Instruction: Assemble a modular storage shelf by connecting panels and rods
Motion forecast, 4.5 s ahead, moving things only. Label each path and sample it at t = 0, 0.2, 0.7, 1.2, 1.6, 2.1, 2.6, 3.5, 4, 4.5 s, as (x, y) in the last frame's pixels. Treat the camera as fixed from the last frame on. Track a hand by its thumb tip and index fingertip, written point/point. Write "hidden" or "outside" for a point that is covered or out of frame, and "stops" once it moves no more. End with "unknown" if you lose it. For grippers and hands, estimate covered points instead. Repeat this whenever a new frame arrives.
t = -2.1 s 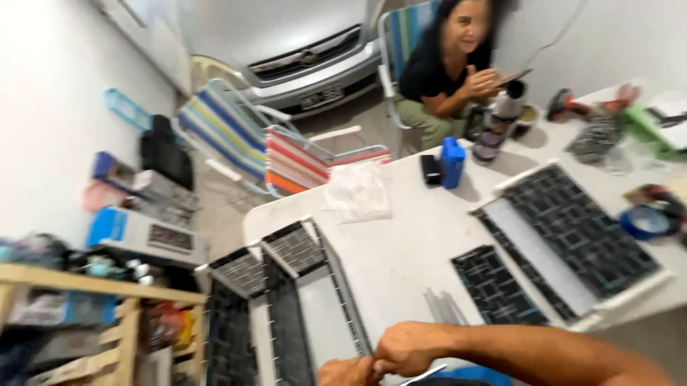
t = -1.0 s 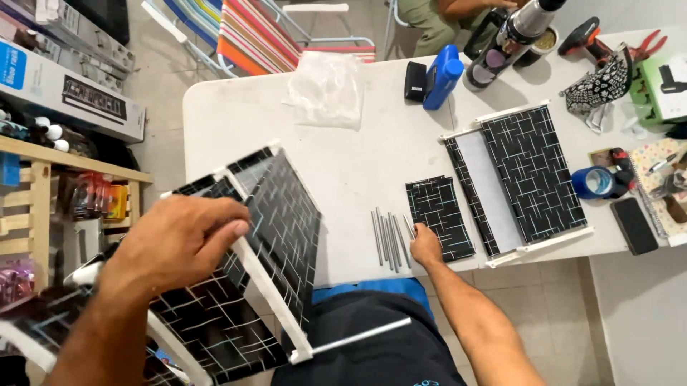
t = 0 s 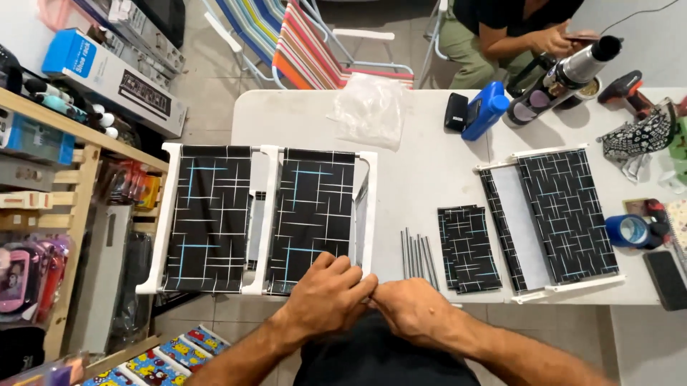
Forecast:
black and white modular shelf frame: (266, 220) (263, 221) (263, 217) (273, 215) (268, 213) (280, 202) (261, 187) (264, 190) (261, 190) (258, 193)
gray metal rod: hidden hidden (422, 282) (428, 279) (433, 277) (436, 280) (484, 224) (436, 264) (430, 269) (430, 269)
black fabric shelf tier with white ends: (367, 214) (362, 213) (364, 209) (374, 210) (371, 200) (380, 198) (356, 175) stops
small black patterned fabric panel: (313, 218) (310, 216) (312, 210) (321, 210) (317, 204) (326, 198) (301, 180) stops
left hand: (372, 298)/(368, 281) (374, 293)/(365, 278) (376, 292)/(371, 272) (376, 293)/(375, 273) (380, 292)/(381, 265) (385, 286)/(392, 258) (365, 266)/(371, 238) (371, 262)/(376, 230) (374, 257)/(371, 229) (371, 256)/(366, 233)
right hand: (370, 303)/(381, 304) (372, 299)/(385, 297) (381, 284)/(385, 276) (382, 292)/(411, 296) (394, 275)/(408, 282) (403, 278)/(404, 272) (467, 229)/(469, 237) (434, 251)/(439, 236) unknown

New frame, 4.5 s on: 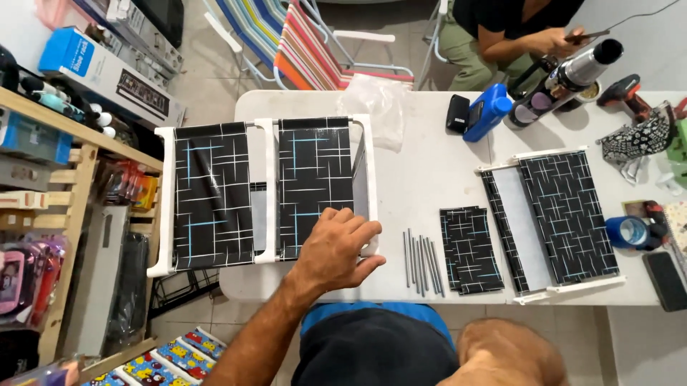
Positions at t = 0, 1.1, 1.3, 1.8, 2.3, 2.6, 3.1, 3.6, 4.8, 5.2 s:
black and white modular shelf frame: (268, 195) (290, 216) (281, 223) (266, 239) (292, 227) (289, 235) (301, 232) (287, 247) (227, 248) (237, 244)
black fabric shelf tier with white ends: (367, 182) (389, 223) (385, 226) (375, 260) (391, 200) (390, 205) (405, 194) (391, 211) (394, 214) (397, 214)
small black patterned fabric panel: hidden hidden hidden hidden (343, 145) (328, 132) (342, 126) (309, 131) (299, 213) (305, 217)
small black patterned fabric panel: (315, 186) (337, 215) (329, 220) (319, 264) (345, 336) hidden hidden hidden hidden hidden
left hand: (383, 258)/(377, 235) (356, 301)/(342, 311) (355, 302)/(343, 310) (360, 211)/(348, 186) (375, 307)/(340, 295) (384, 334)/(352, 326) (394, 340)/(362, 331) (400, 360)/(363, 343) (345, 325)/(305, 335) (344, 321)/(313, 339)

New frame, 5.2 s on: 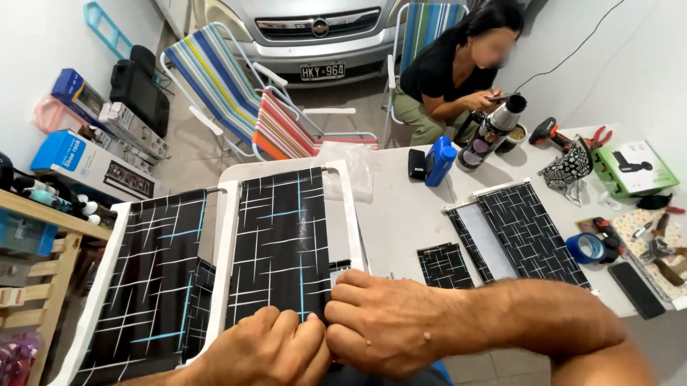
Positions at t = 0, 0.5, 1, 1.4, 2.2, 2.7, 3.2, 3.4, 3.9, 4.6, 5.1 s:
black and white modular shelf frame: (223, 273) (233, 275) (251, 291) (242, 246) (233, 256) (253, 271) (263, 236) (274, 232) (283, 235) (249, 258) (256, 265)
black fabric shelf tier with white ends: (353, 236) (363, 247) (347, 256) (342, 225) (380, 236) (587, 242) outside (621, 256) (539, 252) (533, 239) (533, 239)
small black patterned fabric panel: (279, 247) (286, 254) (265, 293) (277, 319) (294, 357) (283, 328) (302, 302) (310, 301) (315, 310) (317, 320) (323, 317)
small black patterned fabric panel: hidden hidden hidden (298, 184) (305, 193) (288, 211) (297, 183) (304, 181) (314, 184) (283, 200) (289, 191)
left hand: (318, 331)/(295, 356) (317, 326)/(301, 337) (271, 240)/(279, 239) (302, 327)/(280, 331) (289, 332)/(283, 321) (241, 257)/(232, 259) (273, 245)/(262, 251) (273, 248)/(264, 253) (270, 274)/(280, 263) (303, 310)/(298, 279) (278, 329)/(256, 329)
right hand: (331, 338)/(354, 337) (338, 344)/(348, 338) (342, 359)/(305, 320) (315, 339)/(334, 315) (368, 314)/(375, 313) outside outside (646, 350)/(658, 353) (551, 301)/(553, 309) (325, 324)/(336, 331) (350, 309)/(352, 317)

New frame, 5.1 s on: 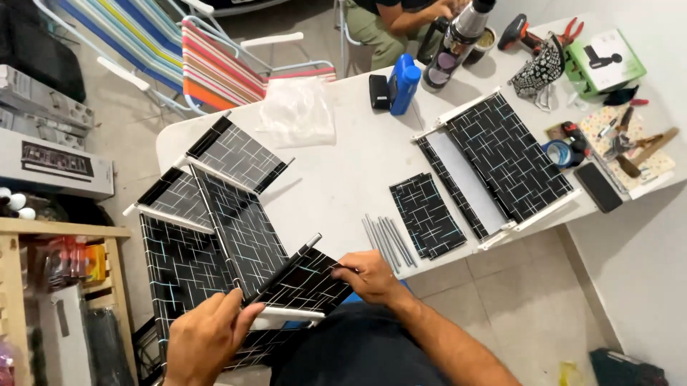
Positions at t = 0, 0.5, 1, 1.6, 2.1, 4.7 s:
black and white modular shelf frame: (220, 247) (256, 213) (271, 216) (274, 215) (261, 214) (222, 235)
small black patterned fabric panel: (306, 283) (350, 235) (360, 231) (412, 185) (427, 197) (432, 213)
small black patterned fabric panel: (238, 155) (292, 137) (301, 135) (299, 135) (285, 134) (287, 238)
left hand: (260, 308)/(237, 312) (300, 255)/(272, 260) (318, 246)/(300, 231) (311, 250)/(283, 240) (299, 270)/(270, 264) (202, 246)/(193, 235)
right hand: (333, 271)/(337, 276) (371, 236)/(376, 242) (379, 217)/(381, 226) (427, 170)/(430, 179) (436, 188)/(438, 191) (300, 224)/(308, 229)

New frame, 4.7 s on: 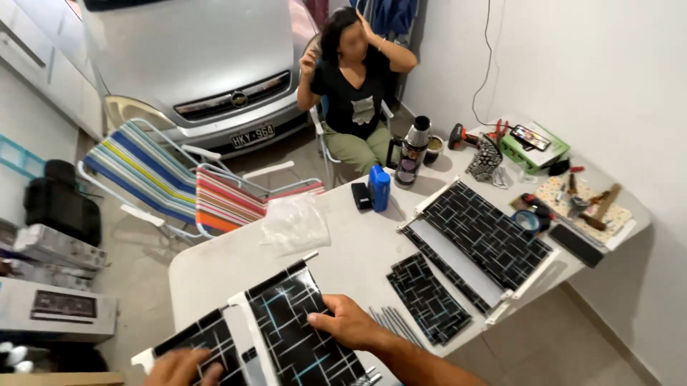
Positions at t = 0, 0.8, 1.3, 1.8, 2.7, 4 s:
black and white modular shelf frame: (238, 343) (261, 374) (260, 381) (276, 380) (244, 362) outside
small black patterned fabric panel: (301, 327) (368, 310) (423, 291) (429, 284) hidden hidden
gray metal rod: (284, 270) (292, 286) (290, 299) (308, 286) (300, 289) (317, 285)
left hand: (217, 362)/(209, 352) (229, 323)/(227, 313) (224, 329)/(223, 324) (281, 306)/(277, 300) (274, 306)/(271, 310) (269, 329)/(266, 341)
right hand: (310, 317)/(317, 321) (374, 290)/(398, 307) (426, 280)/(431, 279) (302, 305)/(295, 294) (280, 304)/(295, 306) (287, 325)/(290, 310)

